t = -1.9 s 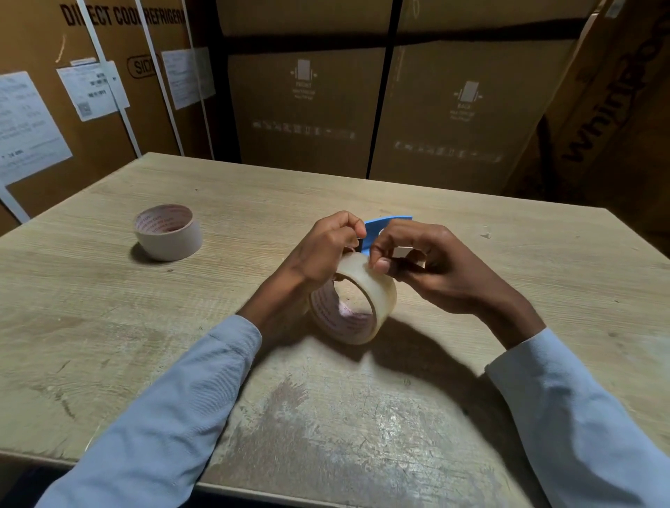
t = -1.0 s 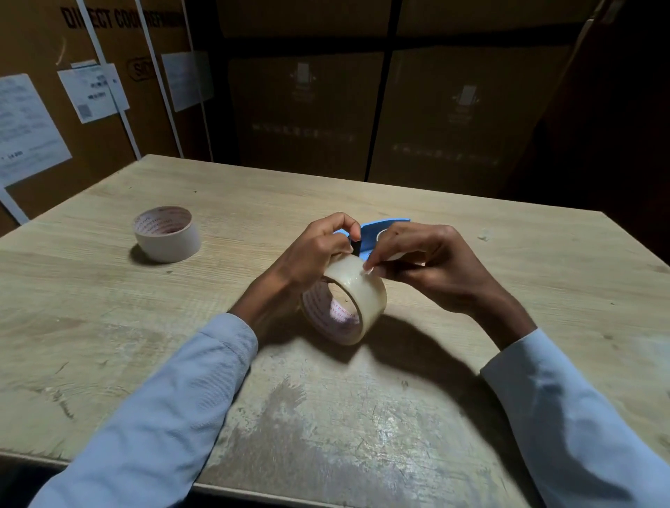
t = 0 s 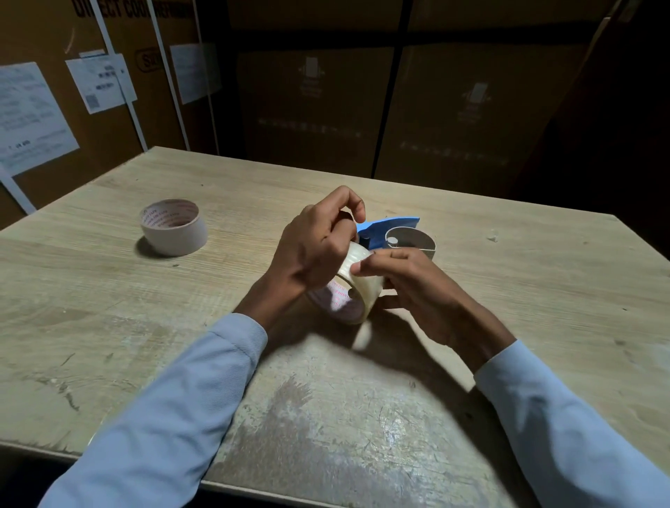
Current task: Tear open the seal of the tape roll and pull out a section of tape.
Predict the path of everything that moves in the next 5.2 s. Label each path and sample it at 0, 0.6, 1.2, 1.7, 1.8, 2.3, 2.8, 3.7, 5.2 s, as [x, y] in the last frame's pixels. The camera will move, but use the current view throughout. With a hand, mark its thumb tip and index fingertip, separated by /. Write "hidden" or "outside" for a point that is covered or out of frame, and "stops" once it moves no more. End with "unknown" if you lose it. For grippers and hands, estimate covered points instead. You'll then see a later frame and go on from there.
clear tape roll: [347, 285] [346, 277] [347, 277] [347, 278] [347, 278] [348, 276] [375, 238] [403, 217] [410, 222]
left hand: [345, 224]/[360, 220] [340, 212]/[350, 213] [343, 212]/[354, 213] [346, 215]/[358, 215] [348, 217]/[357, 217] [343, 215]/[353, 216] [352, 214]/[363, 197] [374, 222]/[375, 217] [383, 223]/[385, 217]
right hand: [351, 274]/[351, 276] [357, 292]/[342, 278] [361, 289]/[340, 272] [351, 284]/[348, 281] [350, 285]/[353, 285] [362, 298]/[343, 280] [372, 261]/[374, 222] [385, 238]/[398, 198] [388, 237]/[403, 197]

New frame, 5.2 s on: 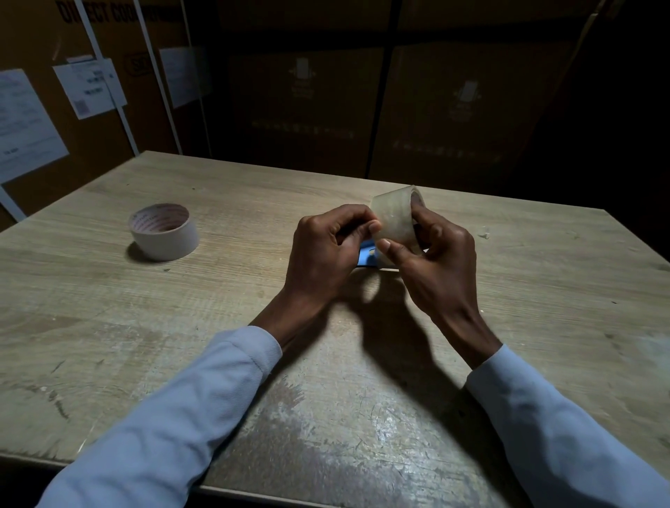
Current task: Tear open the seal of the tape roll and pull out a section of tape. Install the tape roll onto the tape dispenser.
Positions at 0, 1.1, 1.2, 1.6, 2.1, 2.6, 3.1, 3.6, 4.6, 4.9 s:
clear tape roll: [399, 221] [432, 196] [422, 205] [400, 224] [394, 249] [391, 253] [392, 256] stops
blue tape dispenser: [370, 253] [370, 253] [378, 243] [370, 246] [362, 241] [360, 241] [364, 238] [369, 237] [371, 239] [370, 242]
left hand: [372, 223]/[374, 217] [378, 256]/[358, 203] [376, 256]/[362, 210] [353, 245]/[360, 214] [357, 252]/[361, 217] [352, 253]/[360, 214] [365, 255]/[366, 232] [362, 255]/[361, 252] [369, 244]/[371, 219] [355, 245]/[369, 232]
right hand: [377, 237]/[391, 197] [430, 219]/[434, 186] [424, 229]/[421, 199] [404, 247]/[398, 221] [399, 261]/[384, 238] [388, 275]/[391, 233] [388, 273]/[396, 241] [393, 271]/[398, 246] [394, 271]/[400, 253] [390, 268]/[401, 252]

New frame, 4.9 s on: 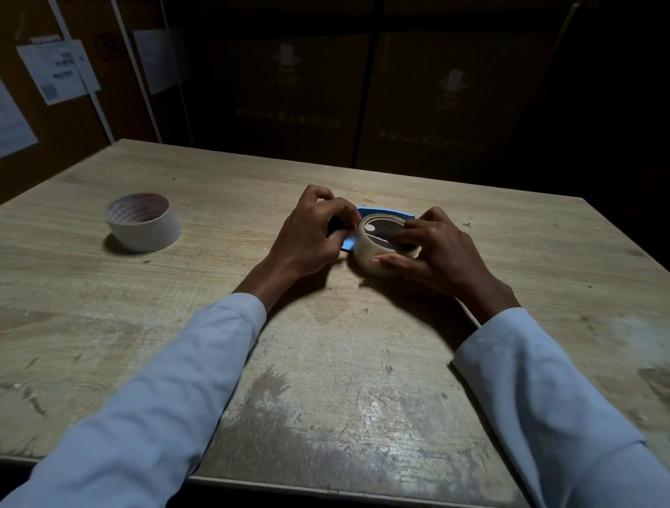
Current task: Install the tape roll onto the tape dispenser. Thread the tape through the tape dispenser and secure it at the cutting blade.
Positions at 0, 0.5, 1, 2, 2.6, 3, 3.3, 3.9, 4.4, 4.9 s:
clear tape roll: [382, 245] [391, 244] [389, 245] [393, 229] [391, 231] [388, 240] [388, 243] [386, 242] [391, 239] [397, 229]
left hand: [341, 234]/[355, 221] [369, 255]/[359, 226] [356, 247]/[354, 244] [338, 204]/[351, 200] [328, 214]/[342, 209] [330, 217]/[340, 212] [326, 218]/[335, 217] [341, 200]/[338, 202] [317, 190]/[320, 206] [318, 203]/[326, 191]
right hand: [375, 256]/[386, 241] [388, 254]/[393, 238] [398, 268]/[400, 242] [381, 253]/[381, 205] [385, 246]/[392, 198] [361, 252]/[391, 221] [374, 258]/[382, 223] [371, 258]/[381, 220] [376, 255]/[384, 222] [391, 238]/[397, 217]

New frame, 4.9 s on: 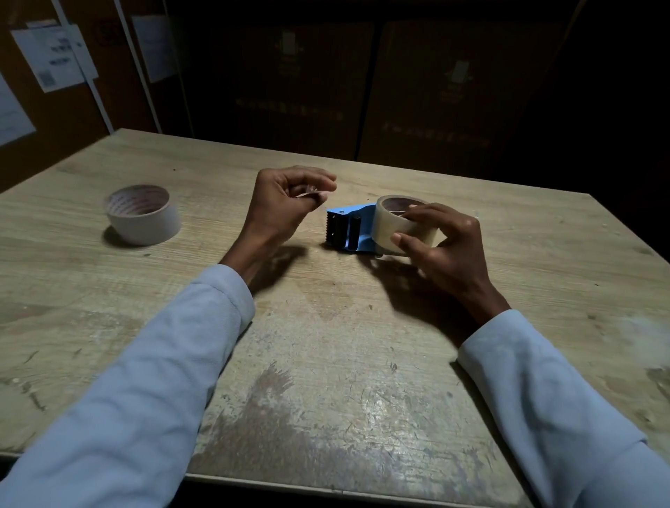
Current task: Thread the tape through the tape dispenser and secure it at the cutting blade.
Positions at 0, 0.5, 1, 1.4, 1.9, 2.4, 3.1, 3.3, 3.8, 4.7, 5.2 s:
clear tape roll: [403, 224] [416, 202] [412, 205] [411, 205] [403, 209] [407, 202] [400, 212] [401, 211] [415, 203] [407, 204] [406, 209]
left hand: [322, 197]/[330, 184] [311, 230]/[306, 222] [305, 222]/[307, 208] [294, 219]/[312, 200] [348, 177]/[362, 173] [375, 192]/[377, 172] [357, 206]/[358, 191] [355, 200]/[358, 193] [351, 188]/[348, 178] [361, 194]/[374, 186] [361, 207]/[368, 197]
right hand: [397, 233]/[403, 212] [421, 210]/[428, 205] [431, 212]/[434, 215] [444, 207]/[440, 217] [427, 212]/[422, 216] [416, 208]/[416, 203] [417, 213]/[413, 206] [416, 212]/[414, 205] [432, 205]/[429, 206] [421, 206]/[420, 205] [421, 210]/[418, 206]

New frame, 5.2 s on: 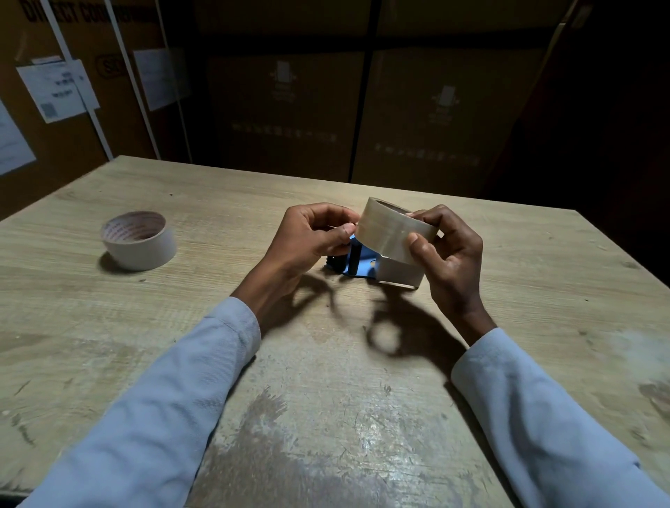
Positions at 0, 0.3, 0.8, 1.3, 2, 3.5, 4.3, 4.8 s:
left hand: [352, 230]/[358, 221] [348, 223]/[352, 217] [340, 208]/[339, 192] [351, 224]/[349, 232] [359, 241]/[354, 247] [357, 213]/[354, 228] [366, 229]/[367, 237] [384, 253]/[365, 233]
right hand: [409, 232]/[407, 228] [407, 233]/[408, 234] [405, 231]/[409, 235] [400, 243]/[411, 242] [400, 241]/[399, 227] [394, 230]/[396, 211] [385, 237]/[391, 208] [396, 233]/[390, 211]

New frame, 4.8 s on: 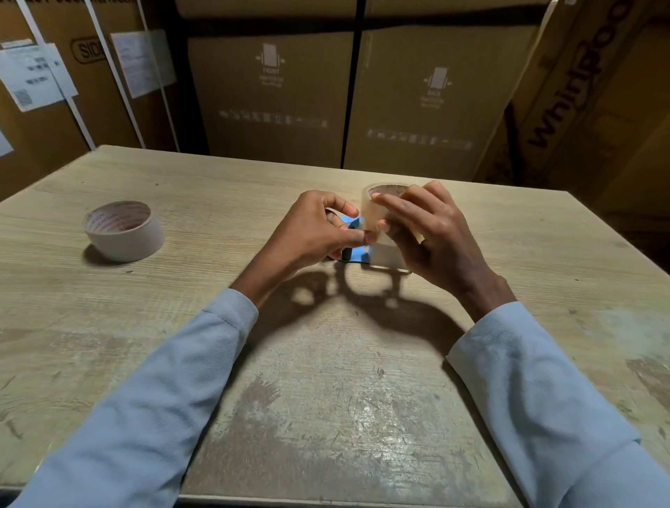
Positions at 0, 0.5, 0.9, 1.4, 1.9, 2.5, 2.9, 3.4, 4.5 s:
clear tape roll: [394, 215] [397, 218] [393, 217] [393, 211] [393, 211] [393, 209] [390, 217] [411, 216] [417, 210]
left hand: [375, 237]/[355, 218] [370, 220]/[359, 215] [362, 214]/[357, 215] [354, 208]/[351, 216] [341, 201]/[332, 209] [351, 199]/[322, 201] [341, 190]/[319, 196] [340, 193]/[331, 203] [334, 186]/[333, 195]
right hand: [386, 216]/[381, 193] [394, 216]/[385, 197] [389, 214]/[383, 195] [389, 205]/[385, 184] [404, 201]/[400, 197] [406, 199]/[401, 193] [400, 209]/[406, 236] [413, 207]/[418, 208] [408, 208]/[414, 198]

